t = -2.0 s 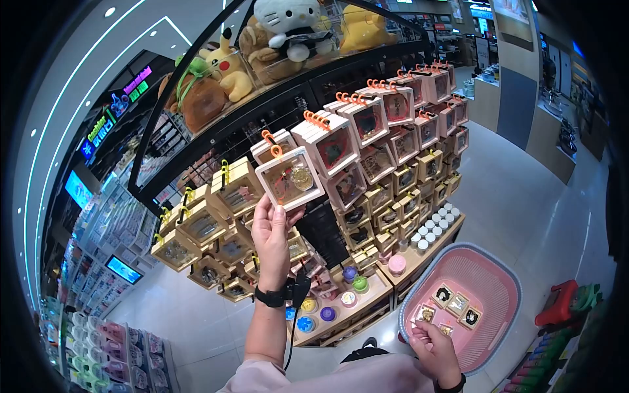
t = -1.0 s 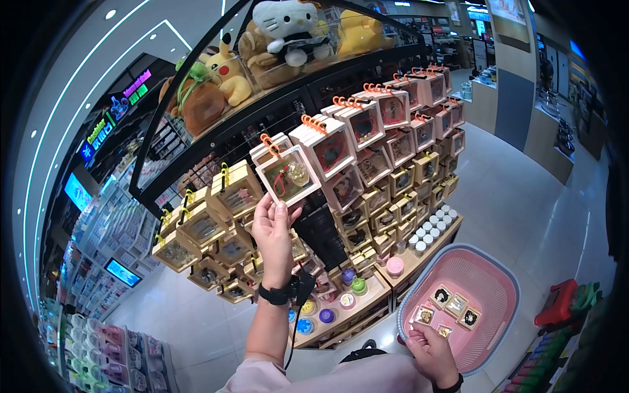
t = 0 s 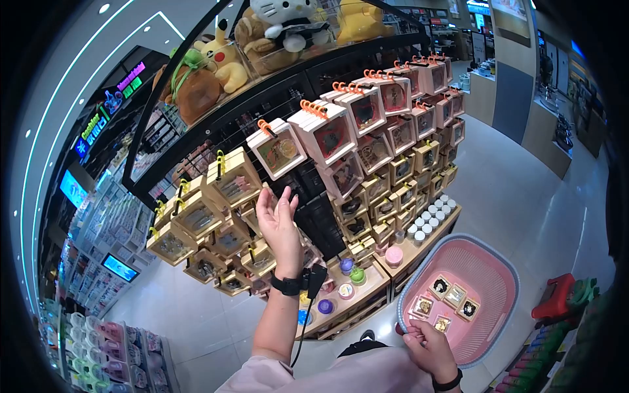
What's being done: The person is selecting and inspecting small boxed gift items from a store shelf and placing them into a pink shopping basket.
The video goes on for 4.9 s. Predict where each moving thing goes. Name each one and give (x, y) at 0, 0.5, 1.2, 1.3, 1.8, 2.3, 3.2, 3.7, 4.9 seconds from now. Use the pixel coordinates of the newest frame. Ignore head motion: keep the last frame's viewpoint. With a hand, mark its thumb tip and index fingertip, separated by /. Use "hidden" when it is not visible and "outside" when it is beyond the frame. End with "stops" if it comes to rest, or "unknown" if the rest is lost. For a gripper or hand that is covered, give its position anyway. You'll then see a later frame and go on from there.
pink display box with brown and gold bead bracelet: (442, 323) (442, 323) (442, 323) (440, 321) (442, 316) (436, 293) (449, 306) (436, 301) (437, 309)
left hand: (280, 198)/(266, 189) (363, 322)/(367, 311) (313, 364)/(314, 359) (304, 367)/(303, 362) (321, 349)/(320, 345) (411, 324)/(412, 297) (437, 313)/(444, 306) (425, 310)/(430, 302) (421, 320)/(421, 313)
right hand: (407, 338)/(412, 323) (475, 301)/(478, 301) (433, 324)/(453, 317) (430, 323)/(451, 315) (436, 318)/(451, 313) (437, 292)/(434, 284) (471, 312)/(471, 301) (458, 305)/(452, 299) (452, 316)/(450, 306)

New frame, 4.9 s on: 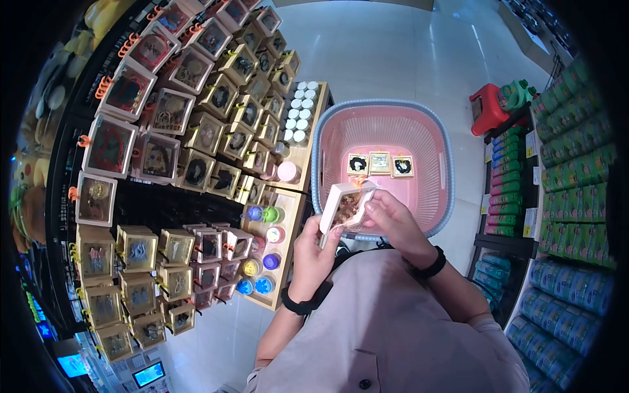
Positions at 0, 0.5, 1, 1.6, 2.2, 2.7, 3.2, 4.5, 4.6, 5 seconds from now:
pink display box with brown and gold bead bracelet: (347, 207) (351, 205) (337, 207) (124, 219) (100, 209) (97, 213) (100, 212) (97, 202) stops
left hand: (339, 230)/(334, 222) (336, 239)/(341, 218) (323, 234)/(320, 220) (136, 247)/(135, 239) (110, 234)/(110, 230) (107, 238)/(109, 231) (108, 238)/(110, 232) (107, 234)/(109, 231) (109, 236)/(110, 233) (197, 250)/(175, 244)
right hand: (368, 206)/(360, 195) (362, 227)/(354, 190) (360, 232)/(354, 189) (348, 237)/(340, 223) (349, 231)/(343, 217) (348, 230)/(342, 217) (349, 232)/(344, 220) (356, 235)/(351, 224) (354, 233)/(349, 223) (388, 193)/(383, 185)

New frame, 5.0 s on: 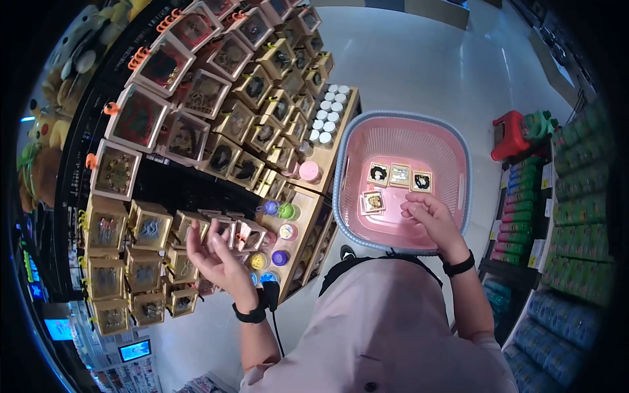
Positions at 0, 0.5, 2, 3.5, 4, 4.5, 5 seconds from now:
pink display box with red bead bracelet: (372, 201) (372, 201) (388, 196) (343, 224) (287, 215) (273, 216) (277, 216)
left hand: (215, 236)/(193, 227) (318, 257)/(312, 244) (352, 261)/(343, 236) (341, 247)/(342, 221) (292, 238)/(287, 215) (284, 242)/(275, 222) (284, 240)/(278, 218)
right hand: (411, 206)/(406, 198) (397, 183)/(402, 187) (376, 205)/(396, 182) (371, 221)/(362, 213) (369, 235)/(362, 227) (368, 236)/(361, 231) (372, 239)/(365, 229)

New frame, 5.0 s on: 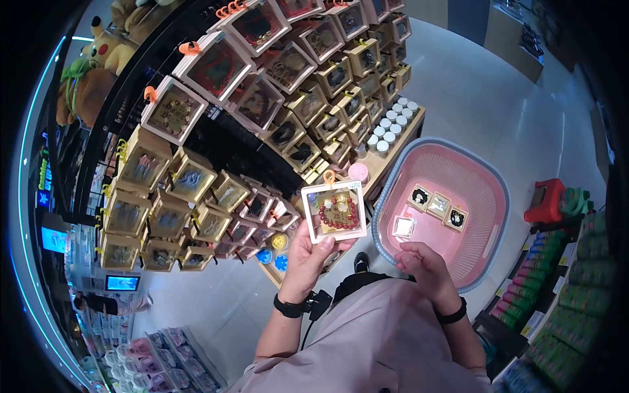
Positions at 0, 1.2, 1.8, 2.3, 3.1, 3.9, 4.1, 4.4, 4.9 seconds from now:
pink display box with brown and gold bead bracelet: (174, 111) (174, 111) (174, 111) (174, 111) (174, 111) (176, 110) (177, 111) (177, 119) (172, 129)
pink display box with red bead bracelet: (334, 211) (173, 179) (182, 169) (187, 161) (179, 151) stops
left hand: (330, 236)/(330, 213) (223, 189)/(216, 172) (228, 181)/(223, 166) (226, 170)/(226, 158) (213, 174)/(204, 168) (179, 132)/(169, 134) (175, 133)/(172, 133) (174, 146)/(172, 142) (167, 159)/(168, 151)

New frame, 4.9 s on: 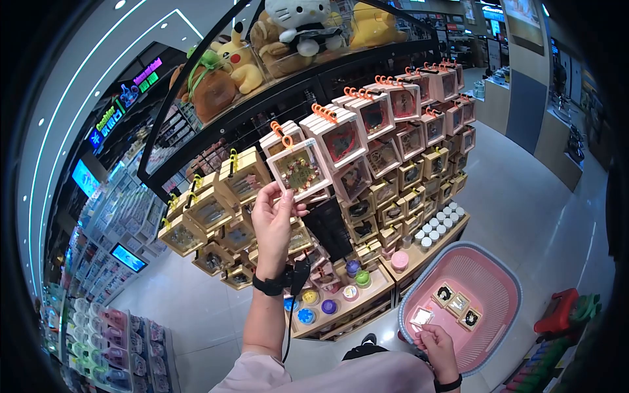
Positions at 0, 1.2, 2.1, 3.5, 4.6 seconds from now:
pink display box with brown and gold bead bracelet: (300, 171) (325, 216) (323, 225) (326, 221) (320, 212)
left hand: (287, 191)/(287, 185) (309, 232)/(307, 222) (309, 240)/(311, 237) (312, 236)/(311, 232) (308, 229)/(308, 225)

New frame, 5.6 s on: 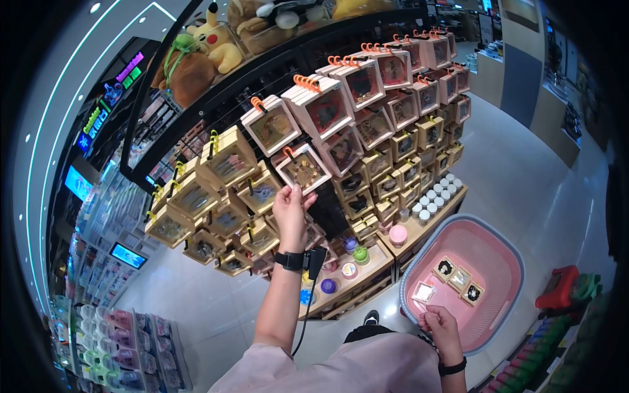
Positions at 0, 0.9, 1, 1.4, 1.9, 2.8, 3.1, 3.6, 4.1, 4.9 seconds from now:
pink display box with brown and gold bead bracelet: (304, 171) (293, 159) stops
pink display box with amber and gold jewelry: (424, 293) (424, 293) (424, 293) (424, 293) (430, 291) (469, 284) (436, 281) (402, 273) (382, 260) (307, 185)
left hand: (295, 185)/(298, 186) (317, 225)/(304, 217) (355, 249)/(342, 233) (440, 292)/(443, 282) (434, 296)/(421, 289) (475, 302)/(461, 262) (423, 285)/(417, 260) (382, 292)/(392, 281) (364, 278)/(371, 272) (301, 208)/(305, 203)
right hand: (429, 314)/(426, 309) (429, 319)/(427, 314) (432, 320)/(430, 315) (472, 328)/(474, 324) (492, 353)/(494, 349) (472, 311)/(478, 298) (436, 291)/(430, 284) (411, 280)/(397, 275) (412, 296)/(407, 289) (408, 304)/(406, 297)

